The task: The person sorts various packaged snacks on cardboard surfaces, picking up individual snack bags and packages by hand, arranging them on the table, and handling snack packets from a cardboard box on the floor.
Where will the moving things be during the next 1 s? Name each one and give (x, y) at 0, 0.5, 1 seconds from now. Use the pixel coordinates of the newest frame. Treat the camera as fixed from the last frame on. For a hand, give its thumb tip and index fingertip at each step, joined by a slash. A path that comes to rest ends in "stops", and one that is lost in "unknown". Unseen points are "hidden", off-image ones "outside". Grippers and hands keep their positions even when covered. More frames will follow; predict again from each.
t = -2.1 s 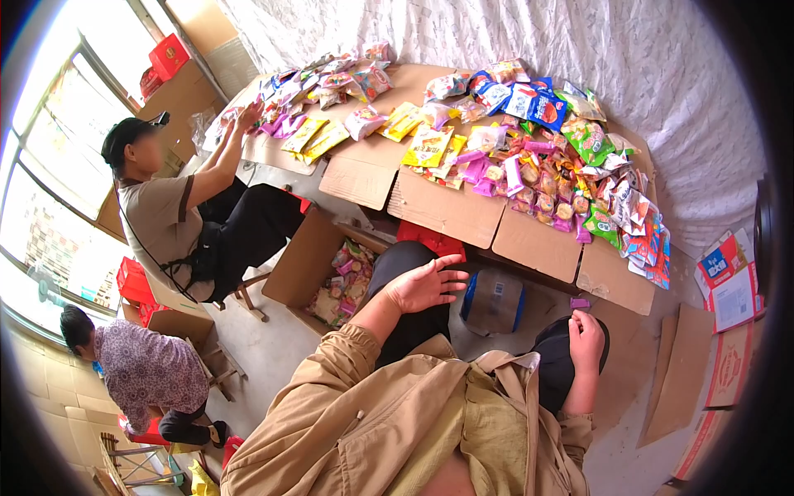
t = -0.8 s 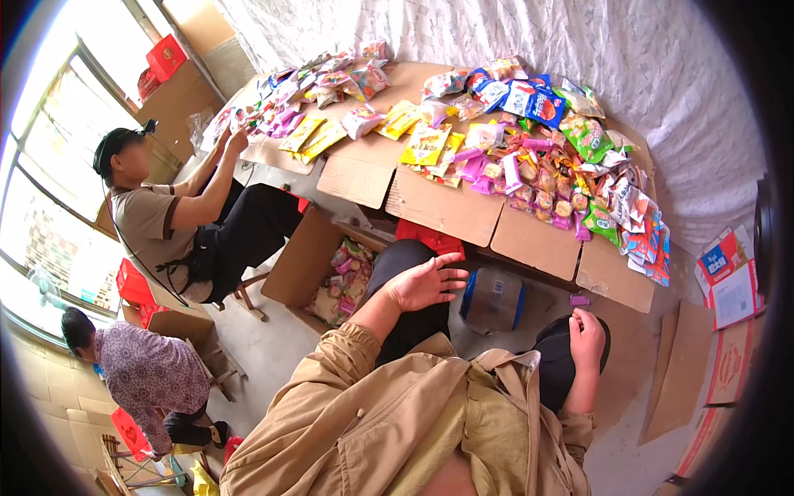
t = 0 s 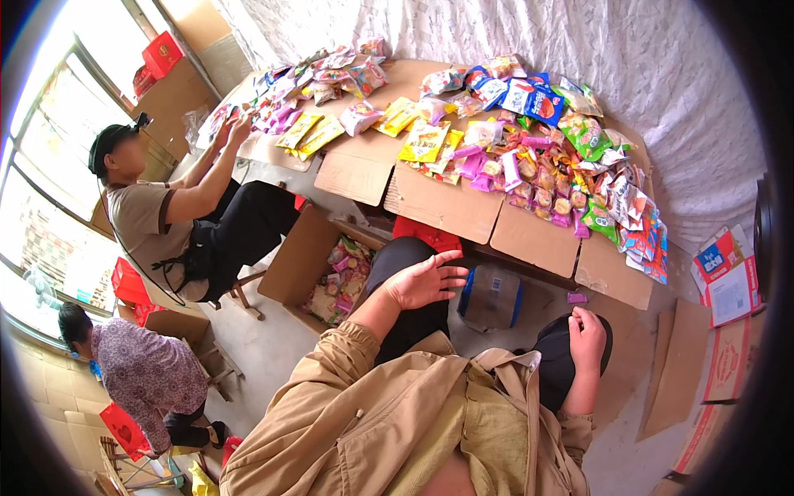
left hand: (433, 257)/(460, 253) (433, 258)/(462, 254) (338, 239)/(380, 225)

